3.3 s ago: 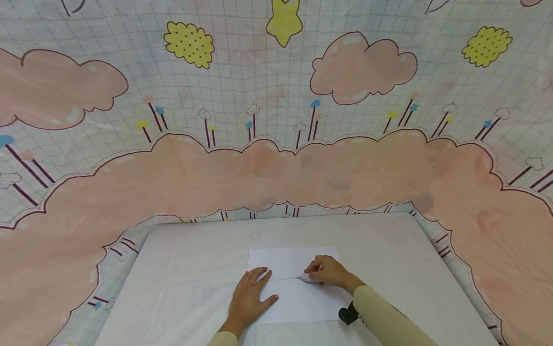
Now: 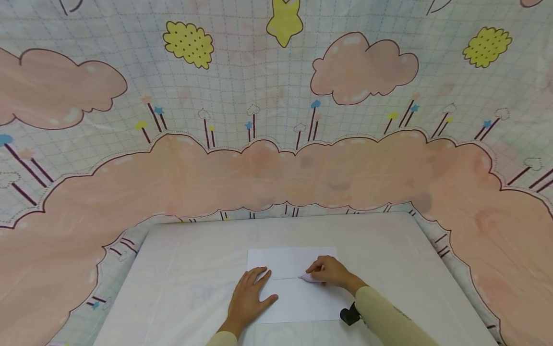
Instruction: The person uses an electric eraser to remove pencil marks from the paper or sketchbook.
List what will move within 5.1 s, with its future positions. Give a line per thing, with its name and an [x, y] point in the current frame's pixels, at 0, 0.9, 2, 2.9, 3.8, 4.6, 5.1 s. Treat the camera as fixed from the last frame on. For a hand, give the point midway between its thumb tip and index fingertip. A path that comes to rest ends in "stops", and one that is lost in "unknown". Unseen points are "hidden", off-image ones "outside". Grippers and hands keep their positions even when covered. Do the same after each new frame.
pale pink electric eraser: [309, 278] [307, 280] [308, 280] [324, 279] [313, 279] stops
right hand: [303, 275] [300, 277] [301, 276] [317, 276] [307, 275] stops

